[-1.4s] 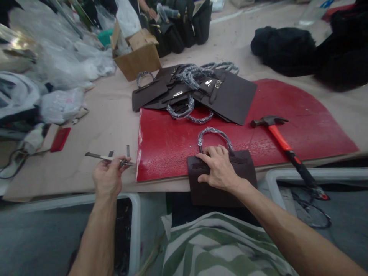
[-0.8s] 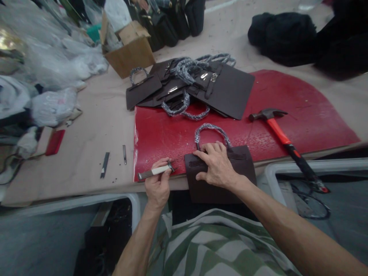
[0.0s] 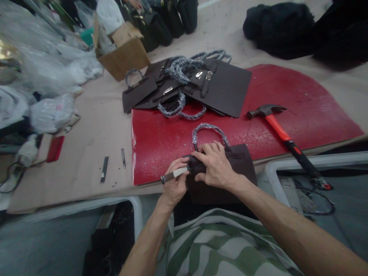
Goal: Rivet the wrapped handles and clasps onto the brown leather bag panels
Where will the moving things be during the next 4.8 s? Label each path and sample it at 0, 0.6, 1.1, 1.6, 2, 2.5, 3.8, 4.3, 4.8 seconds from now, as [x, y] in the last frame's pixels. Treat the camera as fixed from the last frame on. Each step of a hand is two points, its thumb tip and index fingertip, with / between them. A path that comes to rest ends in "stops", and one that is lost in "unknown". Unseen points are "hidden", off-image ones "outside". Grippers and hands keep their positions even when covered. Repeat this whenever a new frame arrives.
brown leather bag panel with wrapped handle: [222, 174] [220, 174] [221, 174] [222, 180] [224, 183] stops
claw hammer with orange and black handle: [288, 143] [288, 143] [288, 143] [288, 143] [292, 146] hidden [264, 183] [282, 149] [278, 149]
metal punch with crosspiece: [175, 174] [175, 176] [177, 169] [184, 166] [186, 163] [182, 161] [191, 159] [189, 161] [181, 166]
left hand: [186, 170]/[187, 166] [185, 171]/[186, 167] [187, 166]/[190, 163] [189, 166]/[193, 163] [190, 167]/[194, 164] [189, 167]/[192, 163] [192, 166]/[196, 164] [192, 167]/[195, 164] [189, 167]/[191, 165]
right hand: [195, 176]/[192, 155] [195, 176]/[192, 154] [195, 176]/[192, 154] [202, 169]/[197, 152] [285, 140]/[289, 142] unknown

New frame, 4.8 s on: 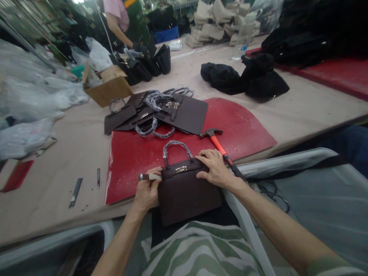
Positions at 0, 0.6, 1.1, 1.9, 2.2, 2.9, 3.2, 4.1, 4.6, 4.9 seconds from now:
brown leather bag panel with wrapped handle: [189, 190] [185, 183] [180, 188] [168, 193] [168, 190] stops
metal punch with crosspiece: [150, 177] [145, 173] [164, 161] [148, 165] [149, 164] [163, 174] [166, 179] [169, 184] [170, 191] [172, 195]
left hand: [158, 177]/[160, 176] [161, 171]/[161, 169] [173, 165]/[175, 162] [158, 167]/[159, 164] [159, 166]/[160, 164] [174, 173]/[174, 170] [176, 176]/[177, 172] [177, 177]/[179, 174] [178, 180]/[179, 176] [179, 183]/[179, 179]
right hand: [196, 174]/[194, 158] [196, 173]/[194, 158] [189, 177]/[189, 159] [183, 180]/[180, 163] [184, 180]/[179, 163] [184, 178]/[179, 164] stops

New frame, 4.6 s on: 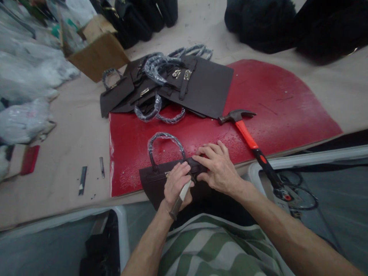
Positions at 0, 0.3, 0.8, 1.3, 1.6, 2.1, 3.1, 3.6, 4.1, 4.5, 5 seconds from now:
brown leather bag panel with wrapped handle: [178, 186] [178, 186] [177, 185] [177, 186] [177, 185] [177, 186] [178, 193] [178, 193] [178, 193] [178, 193] [179, 189]
claw hammer with orange and black handle: [257, 151] [257, 151] [257, 151] [257, 151] [257, 151] [257, 151] [254, 159] hidden outside [258, 162] [237, 165]
metal punch with crosspiece: [181, 198] [184, 201] [184, 204] [180, 189] [180, 187] [181, 187] [190, 167] [194, 163] [196, 163] [193, 163] [169, 157]
left hand: [191, 182]/[192, 179] [191, 184]/[192, 181] [191, 186]/[191, 183] [190, 177]/[192, 173] [192, 176]/[194, 173] [192, 177]/[195, 175] [192, 171]/[196, 168] [193, 172]/[198, 171] [193, 171]/[197, 170] [193, 171]/[197, 169] [176, 165]/[179, 159]
right hand: [198, 173]/[192, 158] [197, 173]/[192, 158] [197, 173]/[192, 159] [199, 172]/[192, 159] [199, 173]/[192, 161] [199, 174]/[192, 160] [250, 157]/[250, 150] [295, 203]/[295, 209] [262, 213]/[280, 220] [245, 148]/[249, 156] [195, 174]/[188, 156]

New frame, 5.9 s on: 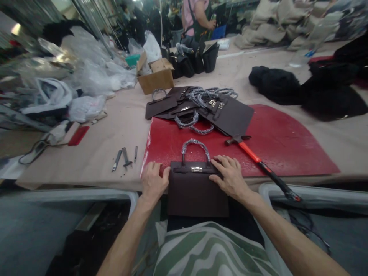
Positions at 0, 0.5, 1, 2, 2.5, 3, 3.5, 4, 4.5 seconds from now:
brown leather bag panel with wrapped handle: [198, 189] [206, 187] [207, 188] [205, 187] [205, 186] [201, 184] [204, 188] [202, 186] [198, 183]
flat dark metal chisel: [117, 160] [117, 160] [117, 160] [117, 160] [117, 160] [117, 156] [111, 156] [174, 161] [183, 170]
left hand: [164, 167]/[161, 168] [182, 187]/[184, 190] [187, 169]/[186, 169] [183, 166]/[184, 163] [128, 160]/[130, 160] [104, 159]/[98, 158] [120, 157]/[115, 162] [181, 163]/[177, 160] [191, 169]/[189, 166]
right hand: [211, 174]/[211, 161] [213, 167]/[212, 160] [215, 163]/[218, 166] [216, 161]/[215, 153] [203, 165]/[205, 157] [200, 166]/[202, 155] [199, 178]/[204, 158] [200, 180]/[204, 161] [201, 178]/[204, 162]

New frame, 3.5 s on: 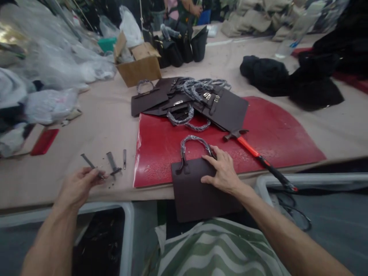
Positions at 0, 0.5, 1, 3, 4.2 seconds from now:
brown leather bag panel with wrapped handle: [206, 189] [204, 187] [201, 184] hidden [197, 175]
flat dark metal chisel: [92, 165] [176, 164] [189, 171] hidden [195, 171]
left hand: [104, 165]/[99, 172] [182, 168]/[176, 164] [192, 172]/[190, 169] unknown

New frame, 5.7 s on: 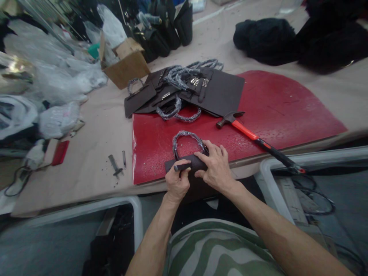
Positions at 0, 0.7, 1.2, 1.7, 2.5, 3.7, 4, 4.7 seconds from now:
brown leather bag panel with wrapped handle: [194, 172] [200, 183] [200, 183] [200, 183] [199, 183] [194, 175] stops
claw hammer with orange and black handle: [258, 140] [259, 144] [271, 151] [263, 148] [257, 146] stops
flat dark metal chisel: [182, 167] [188, 161] [188, 161] [189, 160] [186, 164] [182, 168] [184, 169] [182, 173]
right hand: [197, 170]/[195, 153] [262, 150]/[263, 147] [256, 147]/[260, 161] unknown

